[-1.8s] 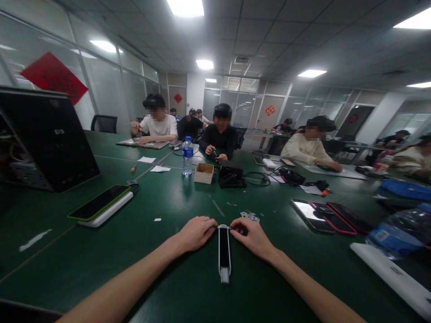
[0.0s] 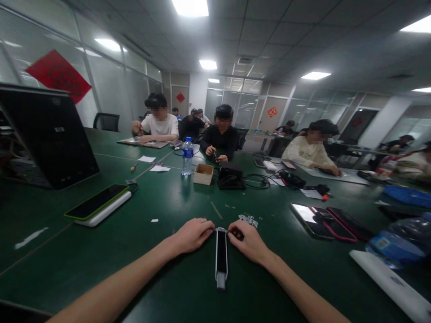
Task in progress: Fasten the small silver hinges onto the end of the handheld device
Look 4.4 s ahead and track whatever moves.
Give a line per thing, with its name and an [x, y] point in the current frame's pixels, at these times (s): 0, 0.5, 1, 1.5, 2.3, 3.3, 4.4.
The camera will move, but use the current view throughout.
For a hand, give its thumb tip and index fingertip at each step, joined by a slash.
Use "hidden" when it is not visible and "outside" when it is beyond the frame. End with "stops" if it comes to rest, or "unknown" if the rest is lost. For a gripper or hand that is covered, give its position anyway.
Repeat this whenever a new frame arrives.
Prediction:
right hand: [229, 235]/[228, 235] [254, 214]/[249, 213] [253, 216]/[250, 218] [251, 215]/[248, 217] [253, 218]/[249, 218] [235, 229]/[229, 228] [233, 234]/[228, 232]

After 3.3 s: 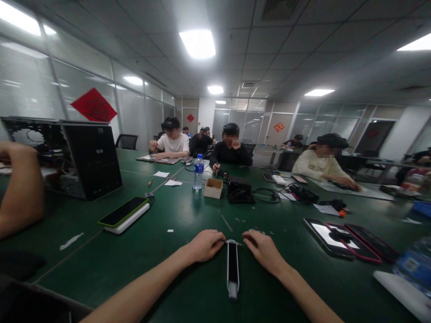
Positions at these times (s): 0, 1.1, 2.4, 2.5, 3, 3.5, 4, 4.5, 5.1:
right hand: [246, 240]/[240, 239] [245, 246]/[239, 244] [242, 247]/[239, 244] [241, 248]/[239, 243] [240, 246]/[238, 244] [239, 246]/[237, 239] [268, 233]/[263, 228] [257, 227]/[257, 228] [258, 235]/[256, 231]

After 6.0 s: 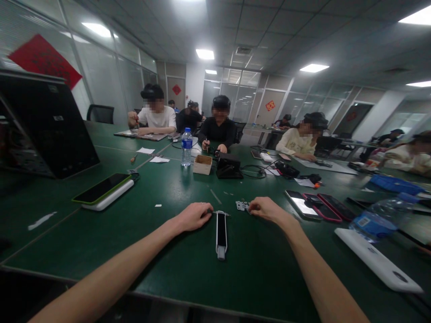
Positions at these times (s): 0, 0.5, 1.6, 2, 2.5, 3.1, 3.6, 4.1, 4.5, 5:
silver hinge plate: [240, 205] [240, 205] hidden hidden hidden [240, 205] [258, 196] [261, 202] stops
right hand: [252, 213]/[249, 212] [255, 217]/[256, 219] [227, 211]/[228, 213] [228, 217]/[227, 219] [228, 216]/[228, 216] [242, 204]/[243, 206] [261, 195]/[261, 197] [263, 199]/[264, 199] [245, 206]/[242, 205] [241, 202]/[240, 204]

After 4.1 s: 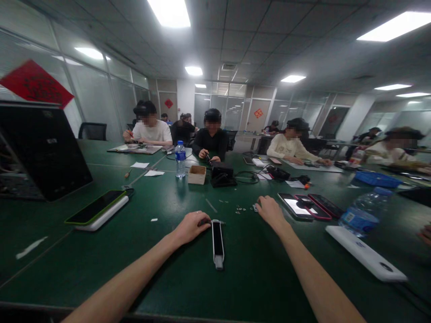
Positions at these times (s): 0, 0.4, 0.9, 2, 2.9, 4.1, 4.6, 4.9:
left hand: [210, 225]/[211, 223] [209, 226]/[211, 223] [209, 226]/[210, 222] [210, 220]/[211, 217] [206, 224]/[209, 224] [205, 218]/[207, 219] [204, 217]/[202, 223] [205, 225]/[208, 223]
right hand: [257, 204]/[258, 204] [240, 213]/[238, 212] [237, 209]/[236, 211] [211, 215]/[210, 221] [224, 224]/[223, 225] [239, 214]/[239, 217] [221, 216]/[219, 218] [223, 213]/[221, 215]

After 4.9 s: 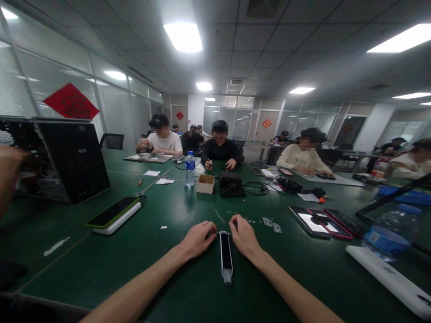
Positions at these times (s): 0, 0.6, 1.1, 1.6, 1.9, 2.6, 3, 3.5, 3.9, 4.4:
right hand: [232, 223]/[230, 226] [228, 225]/[227, 227] [228, 225]/[226, 226] [228, 226]/[226, 230] [225, 228]/[223, 228] [236, 233]/[234, 234] [234, 240]/[233, 243] [233, 241]/[233, 243] [253, 213]/[254, 212] [280, 206]/[291, 200]

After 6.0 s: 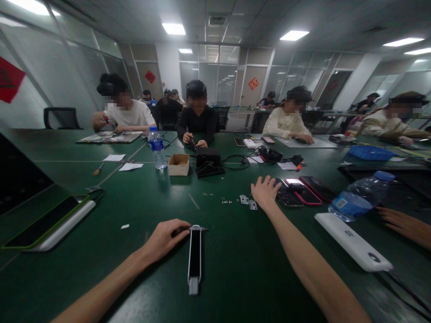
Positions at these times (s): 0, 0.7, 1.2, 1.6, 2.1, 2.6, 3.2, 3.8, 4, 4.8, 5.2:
right hand: [254, 184]/[262, 178] [253, 184]/[264, 179] [254, 183]/[266, 180] [239, 187]/[239, 183] [258, 191]/[261, 192] [224, 204]/[223, 204] [222, 202]/[224, 202] [218, 203]/[217, 207] [211, 210]/[210, 214] [190, 227]/[189, 231] [190, 227]/[190, 229]

